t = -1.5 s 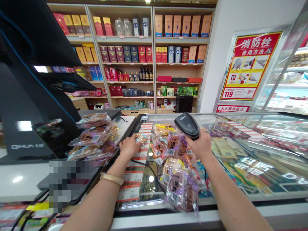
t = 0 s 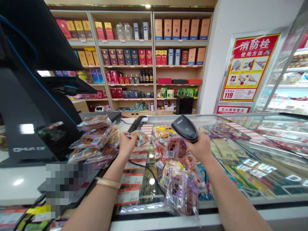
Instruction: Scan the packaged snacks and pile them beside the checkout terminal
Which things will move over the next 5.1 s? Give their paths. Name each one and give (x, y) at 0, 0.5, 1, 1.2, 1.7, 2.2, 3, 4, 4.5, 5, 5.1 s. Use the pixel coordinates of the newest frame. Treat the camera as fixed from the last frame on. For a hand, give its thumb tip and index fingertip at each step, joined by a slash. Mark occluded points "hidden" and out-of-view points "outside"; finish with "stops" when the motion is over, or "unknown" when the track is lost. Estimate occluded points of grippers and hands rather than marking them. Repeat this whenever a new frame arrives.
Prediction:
black barcode scanner: (185, 128) (172, 142) (172, 143) (183, 131) (199, 122) (200, 122) (198, 124) (186, 130) (181, 132) stops
blue-trimmed snack packet: (140, 137) (143, 129) (145, 130) (148, 130) (167, 149) (170, 149) (169, 137) (163, 144) stops
purple-trimmed snack packet: (182, 194) (182, 194) (182, 194) (182, 194) (182, 194) (185, 192) (181, 163) (180, 171) stops
left hand: (136, 135)/(130, 133) (142, 132)/(130, 132) (144, 132)/(132, 132) (147, 133)/(136, 130) (168, 150)/(170, 140) (188, 205)/(194, 163) (185, 162)/(185, 146) (97, 118)/(87, 118) unknown
right hand: (185, 137)/(187, 137) (178, 150)/(175, 147) (179, 151)/(175, 148) (183, 139)/(184, 138) (198, 130)/(202, 131) (199, 130)/(203, 131) (197, 132)/(201, 132) (186, 138)/(190, 135) (181, 141)/(184, 135) stops

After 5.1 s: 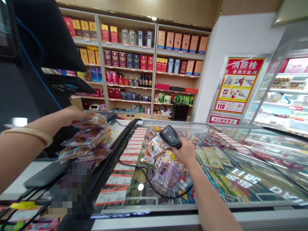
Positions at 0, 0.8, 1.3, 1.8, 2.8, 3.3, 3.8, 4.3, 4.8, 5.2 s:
black barcode scanner: (171, 137) (173, 133) (165, 141) (180, 129) (178, 132) (175, 133) (174, 134) (165, 141) (162, 145) (175, 133)
blue-trimmed snack packet: (91, 119) (140, 124) (144, 131) (155, 140) (147, 175) stops
purple-trimmed snack packet: hidden (91, 124) (91, 124) (91, 124) (95, 126) (96, 124) (104, 117) (141, 130) (141, 132) (153, 138)
left hand: (96, 115)/(87, 118) (141, 130)/(136, 129) (144, 135)/(140, 135) (156, 147)/(154, 142) (102, 120)/(93, 117) (100, 125)/(88, 121) (106, 119)/(101, 112) (139, 132)/(136, 124) (138, 133)/(135, 125) (149, 140)/(147, 131)
right hand: (171, 145)/(173, 140) (172, 141)/(172, 139) (167, 149)/(166, 147) (179, 137)/(180, 137) (177, 139)/(180, 139) (174, 141)/(176, 139) (175, 141)/(176, 140) (168, 148)/(166, 143) (167, 152)/(166, 149) (174, 141)/(176, 139)

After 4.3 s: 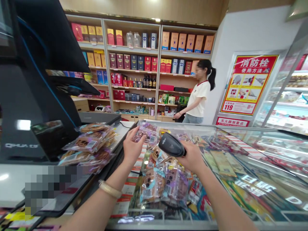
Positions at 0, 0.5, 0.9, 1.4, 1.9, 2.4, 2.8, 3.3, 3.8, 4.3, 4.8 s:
black barcode scanner: (172, 145) (169, 149) (183, 136) (184, 136) (182, 139) (181, 141) (179, 141) (173, 146) (167, 152) (182, 135) (188, 133)
purple-trimmed snack packet: (147, 133) (146, 135) (160, 142) (169, 157) (167, 161) stops
blue-trimmed snack packet: (94, 128) (94, 128) (94, 128) (94, 128) (96, 130) (96, 130) (93, 126) (119, 127) (139, 136) (154, 139) (173, 143)
left hand: (144, 134)/(141, 126) (143, 136)/(139, 128) (155, 144)/(152, 134) (160, 150)/(160, 142) (105, 124)/(95, 118) (104, 130)/(91, 123) (101, 130)/(92, 122) (120, 132)/(121, 120) (136, 140)/(143, 129) (148, 143)/(151, 130) (172, 147)/(172, 136)
right hand: (176, 153)/(173, 147) (175, 157)/(173, 154) (182, 145)/(184, 143) (183, 145)/(186, 143) (182, 147)/(184, 143) (180, 148)/(182, 142) (180, 148)/(181, 144) (175, 154)/(174, 149) (174, 159)/(171, 155) (182, 145)/(183, 142) (188, 141)/(190, 141)

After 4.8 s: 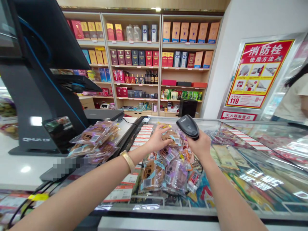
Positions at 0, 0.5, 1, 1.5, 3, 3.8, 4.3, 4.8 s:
black barcode scanner: (188, 126) (184, 129) (177, 134) (175, 135) (186, 127) (189, 128) (181, 132) (177, 135)
blue-trimmed snack packet: (171, 136) (165, 141) (165, 141) (165, 141) (165, 141) hidden hidden hidden
purple-trimmed snack packet: (92, 135) (92, 135) (97, 133) (97, 133) (155, 133) (165, 136) (165, 136) hidden
left hand: (172, 141)/(172, 130) (125, 127)/(122, 116) (99, 136)/(87, 129) (97, 129)/(89, 121) (150, 129)/(147, 124) (147, 130)/(147, 121) (104, 126)/(91, 128) (107, 129)/(95, 129)
right hand: (187, 134)/(190, 134) (183, 137)/(186, 135) (177, 141)/(180, 137) (176, 143)/(177, 139) (185, 135)/(188, 136) (187, 135)/(191, 137) (181, 140)/(183, 139) (178, 142)/(179, 137)

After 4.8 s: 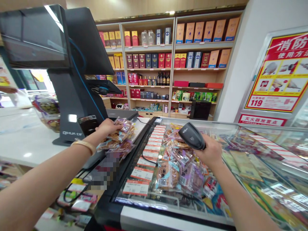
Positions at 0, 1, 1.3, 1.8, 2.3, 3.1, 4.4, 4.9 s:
black barcode scanner: (192, 136) (181, 143) (182, 142) (199, 132) (195, 135) (189, 138) (181, 143) (198, 131)
purple-trimmed snack packet: (123, 126) (157, 120) (163, 123) (176, 164) (176, 168) stops
blue-trimmed snack packet: (118, 135) (118, 135) (118, 135) (118, 135) (118, 135) (118, 134) (157, 127) (175, 143)
left hand: (125, 127)/(115, 126) (153, 123)/(148, 117) (157, 125)/(151, 119) (170, 160)/(169, 150) (150, 142)/(151, 134) (121, 136)/(112, 136) (156, 128)/(146, 127) (172, 138)/(165, 137)
right hand: (193, 143)/(194, 139) (188, 151)/(184, 145) (188, 151)/(184, 145) (197, 140)/(200, 141) (194, 143)/(196, 140) (187, 147)/(191, 144) (187, 151)/(183, 145) (197, 140)/(199, 138)

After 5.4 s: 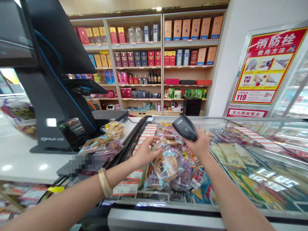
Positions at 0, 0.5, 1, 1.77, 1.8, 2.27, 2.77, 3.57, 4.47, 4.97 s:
black barcode scanner: (185, 128) (182, 131) (181, 131) (180, 133) (180, 133) (179, 133) (179, 133) (169, 143) (182, 130) (181, 131)
blue-trimmed snack packet: (165, 167) (162, 186) (150, 185) stops
blue-trimmed snack packet: (93, 145) (93, 145) (93, 145) (98, 143) (98, 143) (96, 143) (94, 146) (136, 132) (159, 154) (158, 155)
left hand: (162, 151)/(161, 141) (157, 223)/(174, 183) (135, 212)/(153, 178) (103, 144)/(93, 137) (103, 144)/(93, 137) (102, 146)/(89, 134) (93, 142)/(93, 140) (137, 137)/(133, 133) (155, 149)/(152, 144) (119, 138)/(116, 132)
right hand: (185, 136)/(187, 134) (182, 138)/(184, 136) (182, 138)/(184, 138) (180, 140)/(181, 135) (180, 140)/(182, 135) (179, 140)/(181, 138) (180, 141)/(181, 138) (175, 149)/(171, 146) (182, 138)/(184, 137) (181, 139)/(184, 139)

